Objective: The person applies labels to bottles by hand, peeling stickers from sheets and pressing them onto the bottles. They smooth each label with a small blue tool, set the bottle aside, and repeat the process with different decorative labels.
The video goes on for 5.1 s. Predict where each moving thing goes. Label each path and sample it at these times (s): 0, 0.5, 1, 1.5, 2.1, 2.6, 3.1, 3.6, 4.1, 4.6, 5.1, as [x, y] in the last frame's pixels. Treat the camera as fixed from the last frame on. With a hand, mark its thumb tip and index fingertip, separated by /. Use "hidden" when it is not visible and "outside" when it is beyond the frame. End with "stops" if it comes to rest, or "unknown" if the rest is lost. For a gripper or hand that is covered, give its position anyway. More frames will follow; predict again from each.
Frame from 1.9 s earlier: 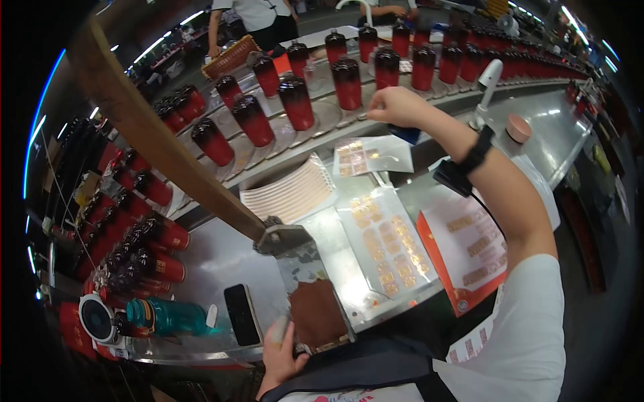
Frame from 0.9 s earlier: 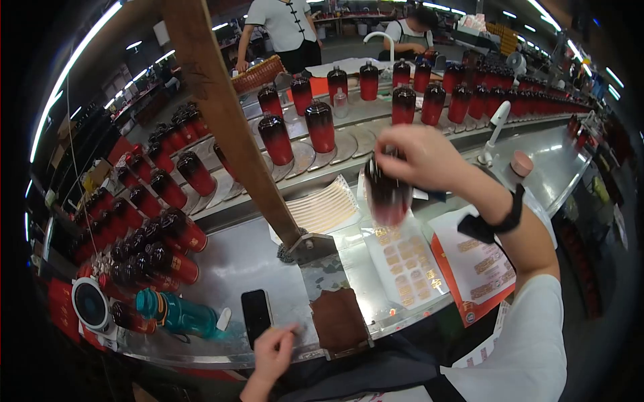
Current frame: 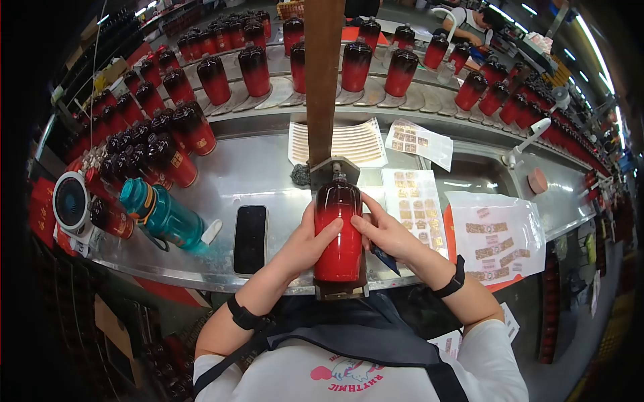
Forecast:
red and black gradient bottle: [338, 231] [336, 234] [324, 238] [295, 221] [273, 227] stops
gold label strip with round emblem: [514, 257] [514, 257] [514, 257] [514, 257] [508, 255] [510, 249] [515, 234] [506, 211] [494, 185] [479, 158] [448, 182]
small blue scraper: [385, 259] [377, 248] [366, 250] [398, 247] [529, 273] [528, 255] [527, 233] [516, 212] [515, 205] [490, 166] [473, 186]
left hand: [340, 220]/[328, 200] [329, 205]/[320, 189] [326, 192]/[323, 184] [289, 200]/[305, 192] [273, 253]/[279, 243] [276, 257]/[281, 247] [279, 255]/[283, 250] [284, 255]/[288, 249] [284, 252]/[291, 252] [271, 250]/[278, 249] [229, 252]/[238, 253]
right hand: [352, 219]/[357, 195] [337, 210]/[341, 195] [322, 215]/[334, 197] [372, 210]/[376, 192] [525, 253]/[530, 257] [522, 238]/[529, 236] [521, 218]/[527, 211] [510, 203]/[508, 191] [510, 201]/[508, 196] [488, 148]/[487, 147] [478, 171]/[478, 169]

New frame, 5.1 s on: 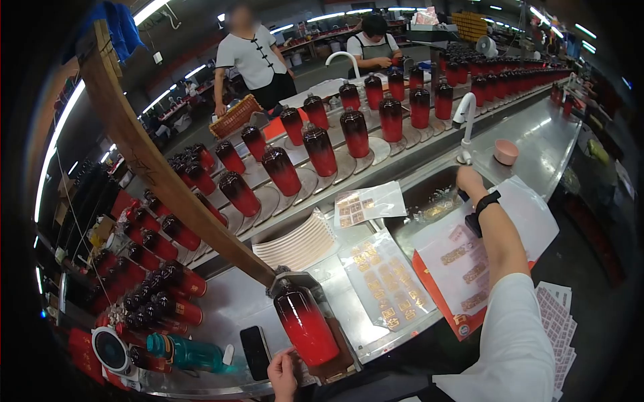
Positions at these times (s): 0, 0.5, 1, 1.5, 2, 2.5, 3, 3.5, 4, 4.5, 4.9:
red and black gradient bottle: [305, 324] [305, 324] [305, 324] [297, 323] [275, 332] stops
gold label strip with round emblem: [441, 206] [389, 218] [213, 364] [221, 372] [218, 379] [266, 352] [270, 350] [274, 348] [276, 347] stops
small blue scraper: [464, 195] [442, 214] [280, 383] [269, 394] [302, 377] [324, 364] [329, 363] stops
left hand: [285, 354]/[293, 352] [250, 365]/[252, 354] [238, 369]/[228, 339] [285, 373]/[246, 336] [261, 397]/[239, 348] [255, 361]/[256, 358] [254, 357]/[257, 356] [257, 355]/[260, 354] stops
right hand: [461, 180]/[460, 178] [408, 183]/[409, 176] [259, 347]/[248, 341] [262, 360]/[247, 356] [251, 377]/[235, 371] [303, 340]/[302, 332] [306, 337]/[308, 333] stops

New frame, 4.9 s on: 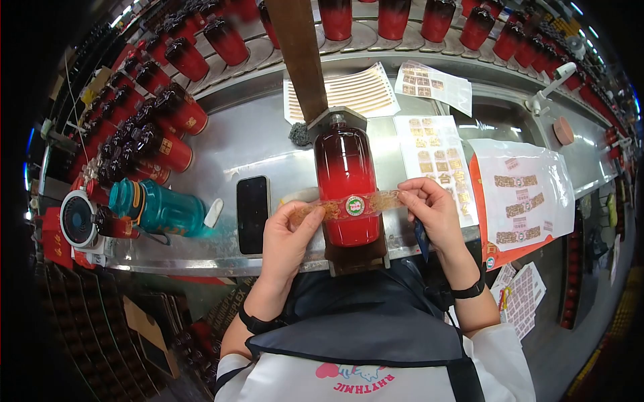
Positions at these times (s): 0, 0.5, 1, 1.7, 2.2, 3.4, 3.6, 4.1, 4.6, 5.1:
small blue scraper: [422, 239] [434, 231] [405, 239] [407, 239] [403, 238] [400, 240] [407, 236] [403, 242] stops
left hand: [319, 212]/[318, 209] [304, 201]/[292, 176] [352, 206]/[316, 158] [334, 199]/[313, 163] [339, 199]/[317, 163] [352, 215]/[312, 166] [371, 246]/[317, 168] [357, 234]/[315, 170] [352, 209]/[317, 165] [346, 212]/[320, 170]
right hand: [402, 196]/[399, 188] [418, 187]/[417, 171] [371, 207]/[373, 168] [374, 200]/[373, 168] [372, 200]/[371, 169] [366, 198]/[369, 165] [375, 195]/[374, 167] [373, 206]/[373, 174] [375, 202]/[371, 176] [377, 204]/[371, 183]

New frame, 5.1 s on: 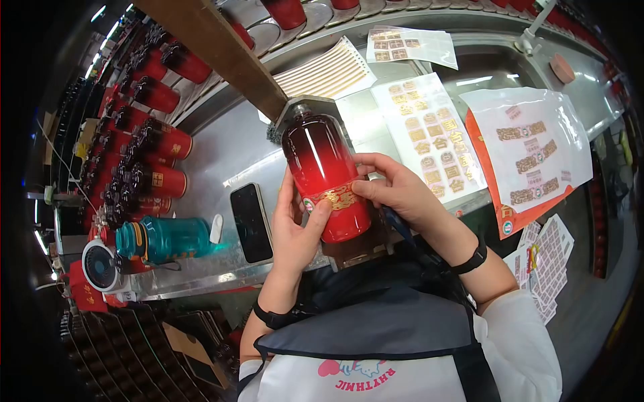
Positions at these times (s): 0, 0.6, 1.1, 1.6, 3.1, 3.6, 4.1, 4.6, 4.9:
small blue scraper: [396, 223] [406, 203] [409, 226] [403, 242] [423, 216] [399, 216] [394, 220] stops
left hand: [327, 202]/[295, 162] [325, 198]/[296, 160] [323, 202]/[293, 163] [289, 225]/[294, 162] [320, 207]/[282, 169] [315, 206]/[268, 166] [336, 204]/[284, 162] [327, 204]/[289, 160] [328, 203]/[289, 161]
right hand: [355, 186]/[350, 164] [380, 154]/[362, 156] [390, 173]/[368, 192] [380, 190]/[367, 203] [397, 160]/[381, 174] [358, 174]/[354, 154] [354, 187]/[351, 163] [356, 184]/[351, 164] [363, 177]/[354, 165]

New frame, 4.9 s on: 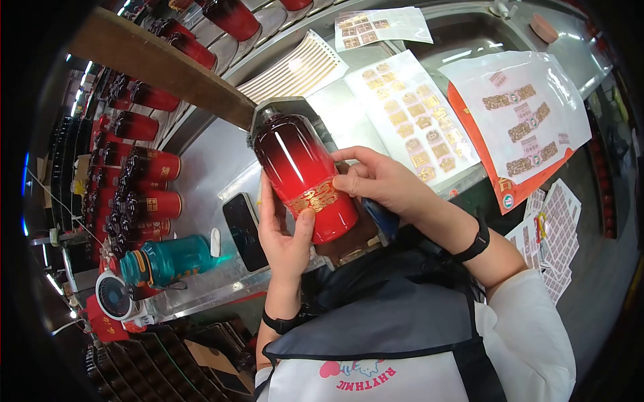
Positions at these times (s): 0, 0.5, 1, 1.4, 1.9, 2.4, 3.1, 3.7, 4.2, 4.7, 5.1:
red and black gradient bottle: [304, 177] [303, 177] [305, 177] [303, 182] [297, 181] [296, 181] [299, 179] [301, 179] [295, 184] [288, 190] [287, 190]
gold label strip with round emblem: [313, 198] [305, 205] [314, 198] [314, 204] [310, 201] [306, 202] [313, 201] [316, 200] [307, 203] [300, 207] [305, 204]
small blue scraper: [381, 218] [343, 191] [368, 168] [375, 152] [362, 135] [372, 196] [384, 215] [376, 224] [368, 166] [321, 176] [324, 171]
left hand: [310, 208]/[267, 170] [308, 208]/[267, 171] [309, 207]/[268, 171] [334, 244]/[267, 178] [334, 232]/[262, 177] [325, 219]/[258, 173] [330, 230]/[253, 184] [288, 206]/[275, 174] [343, 246]/[262, 180] [339, 240]/[256, 186] [332, 234]/[255, 184]
right hand: [340, 176]/[333, 164] [349, 190]/[338, 165] [360, 176]/[356, 161] [361, 166]/[359, 152] [356, 139]/[352, 119] [361, 164]/[356, 172] [338, 183]/[337, 165] [329, 199]/[328, 167] [355, 137]/[343, 128] [324, 188]/[320, 168] [327, 178]/[310, 166]

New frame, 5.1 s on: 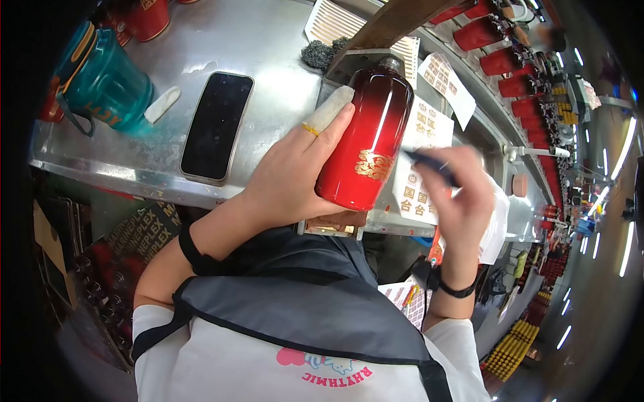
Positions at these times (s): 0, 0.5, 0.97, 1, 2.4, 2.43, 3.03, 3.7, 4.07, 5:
gold label strip with round emblem: [372, 165] [373, 162] [371, 158] [368, 165] [363, 160] stops
small blue scraper: [431, 165] [384, 183] [379, 177] [388, 169] [385, 202] [390, 198] [401, 179] [364, 196] [362, 189] [410, 206]
left hand: [351, 206]/[349, 103] [357, 208]/[346, 102] [356, 204]/[346, 103] [355, 203]/[346, 102] [344, 205]/[336, 102] [345, 206]/[336, 102] [358, 157]/[340, 91] [355, 209]/[342, 93] [357, 214]/[340, 92] [351, 212]/[336, 98]
right hand: [421, 169]/[427, 151] [402, 183]/[396, 154] [398, 189]/[386, 164] [396, 193]/[383, 168] [400, 217]/[390, 194] [406, 211]/[399, 188] [396, 184]/[414, 164] [374, 222]/[367, 191] [381, 211]/[372, 181] [399, 214]/[405, 190]

